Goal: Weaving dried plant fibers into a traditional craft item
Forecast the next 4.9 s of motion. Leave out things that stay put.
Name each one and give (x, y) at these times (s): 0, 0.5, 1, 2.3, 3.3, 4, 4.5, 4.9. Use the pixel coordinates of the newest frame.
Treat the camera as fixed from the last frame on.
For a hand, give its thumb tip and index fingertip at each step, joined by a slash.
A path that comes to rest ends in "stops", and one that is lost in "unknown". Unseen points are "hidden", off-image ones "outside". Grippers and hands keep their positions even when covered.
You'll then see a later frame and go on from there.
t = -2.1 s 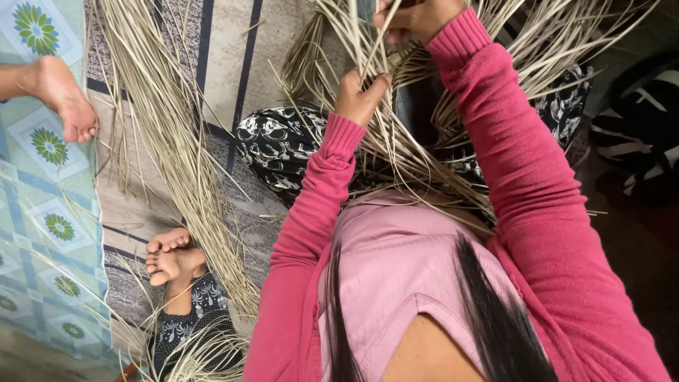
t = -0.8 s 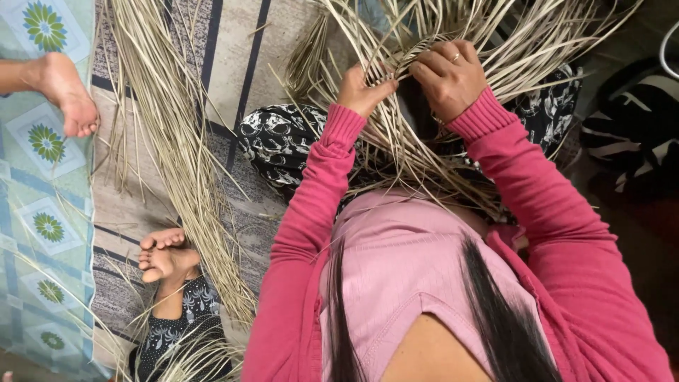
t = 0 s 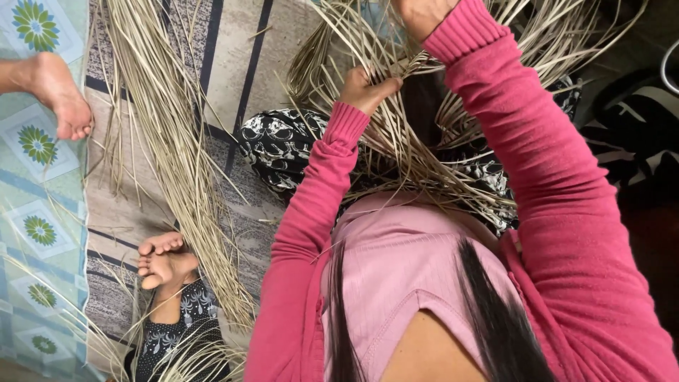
left hand: (400, 81)/(368, 72) (394, 78)/(378, 74) (388, 79)/(354, 52) (350, 80)/(342, 71) (349, 101)/(346, 103) (360, 99)/(356, 102) (367, 100)/(367, 101) (377, 101)/(370, 105)
right hand: (399, 13)/(390, 12) (404, 75)/(407, 62) (397, 80)/(400, 76) (452, 190)/(450, 179) (499, 167)/(496, 148) (465, 112)/(463, 95) (384, 84)/(368, 90) (379, 8)/(376, 12)

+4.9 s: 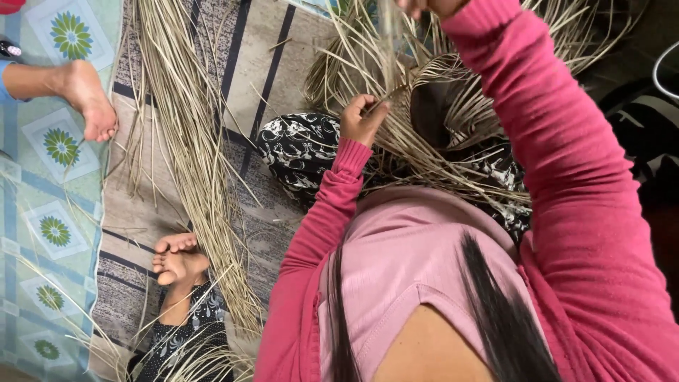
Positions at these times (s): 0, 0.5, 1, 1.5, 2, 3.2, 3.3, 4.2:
partly woven straw craft with loose fibers: (430, 90) (428, 87) (430, 94) (434, 88) (445, 86) (442, 86) (441, 87) (433, 89)
right hand: (393, 15)/(390, 18) (412, 128)/(411, 117) (396, 96)/(402, 88) (431, 99)/(400, 91) (390, 91)/(393, 84) (399, 111)/(394, 101) (395, 99)/(391, 92) (391, 83)/(392, 53)

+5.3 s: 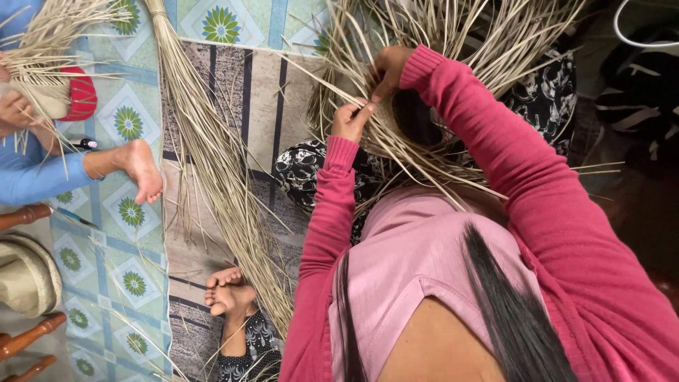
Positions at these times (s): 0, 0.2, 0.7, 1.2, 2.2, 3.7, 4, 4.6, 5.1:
left hand: (373, 107)/(373, 109) (370, 103)/(373, 101) (378, 104)/(374, 100) (377, 102)/(372, 111) (378, 98)/(379, 102) (376, 98)/(369, 94) (378, 97)/(369, 92) (373, 95)/(373, 97) (383, 97)/(381, 95)
right hand: (383, 102)/(374, 85) (379, 98)/(379, 93) (379, 85)/(380, 77) (383, 90)/(381, 83) (380, 85)/(375, 79) (386, 82)/(382, 78) (384, 87)/(384, 85) (385, 95)/(380, 92) (377, 70)/(376, 72)

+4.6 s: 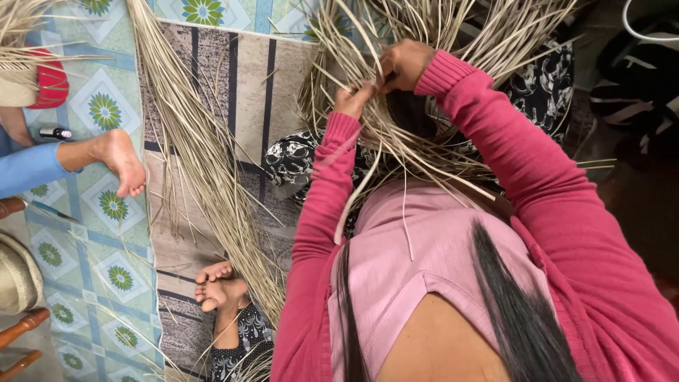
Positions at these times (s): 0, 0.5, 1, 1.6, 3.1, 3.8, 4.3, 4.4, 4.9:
left hand: (371, 84)/(371, 86) (383, 87)/(380, 84) (377, 90)/(365, 83) (380, 91)/(376, 83) (387, 85)/(379, 78) (379, 84)/(377, 83) (375, 75)/(368, 73) (389, 82)/(365, 78) (381, 85)/(375, 85)
right hand: (385, 84)/(379, 81) (377, 58)/(376, 60) (396, 46)/(391, 37) (388, 72)/(392, 71) (402, 138)/(390, 140) (389, 74)/(386, 67) (372, 8)/outside (382, 2)/outside (426, 185)/(407, 163)

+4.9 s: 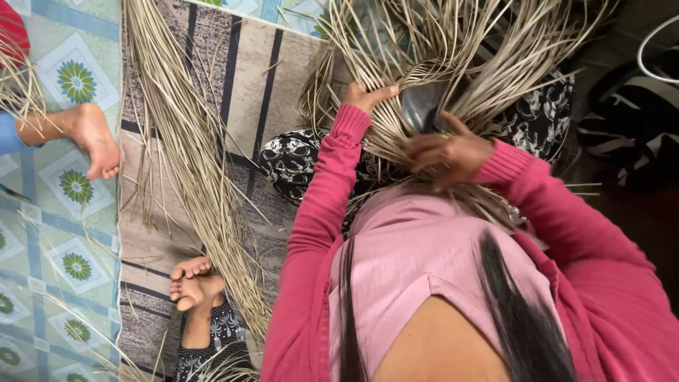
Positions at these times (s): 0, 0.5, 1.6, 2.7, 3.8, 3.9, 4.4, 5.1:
partly woven straw craft with loose fibers: (422, 90) (420, 93) (424, 95) (412, 94) (407, 80) (407, 86) (408, 96) (406, 107)
left hand: (388, 94)/(381, 94) (387, 92)/(372, 93) (390, 95)/(381, 96) (293, 124)/(294, 109) (360, 80)/(345, 88) (366, 81)/(351, 95) (392, 84)/(364, 88) (369, 79)/(354, 101)
right hand: (428, 194)/(411, 170) (392, 89)/(379, 83) outside (393, 144)/(402, 132) (393, 149)/(407, 132) (392, 144)/(402, 126) (387, 116)/(390, 115) (391, 112)/(375, 100)

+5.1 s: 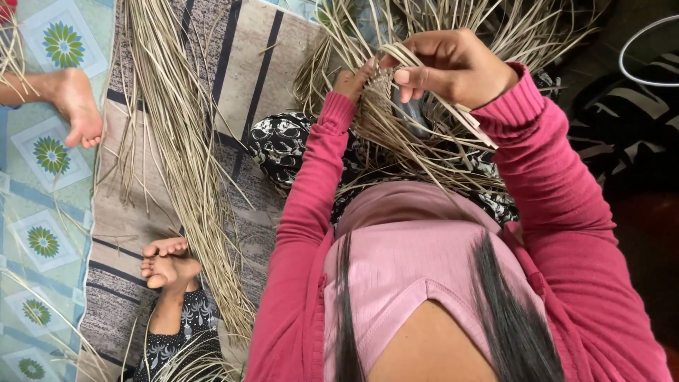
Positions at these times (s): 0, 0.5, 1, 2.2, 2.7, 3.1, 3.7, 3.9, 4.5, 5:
partly woven straw craft with loose fibers: (408, 87) (408, 86) (410, 85) (420, 88) (424, 86) (426, 95) (420, 81) (415, 70) (421, 78) (412, 76)
left hand: (370, 60)/(353, 83) (375, 76)/(370, 84) (389, 74)/(358, 81) (400, 82)/(394, 69) (395, 82)/(384, 73) (391, 71)/(380, 79) (333, 148)/(329, 157) (368, 85)/(371, 82) (394, 54)/(390, 61) (285, 83)/(286, 89)
right hand: (401, 78)/(385, 65) (437, 128)/(423, 118) (415, 122)/(395, 99) (401, 77)/(403, 72) (401, 76)/(404, 69) (372, 84)/(377, 81) (394, 169)/(383, 156) (424, 167)/(419, 160) (427, 162)/(424, 159) (431, 156)/(426, 151)

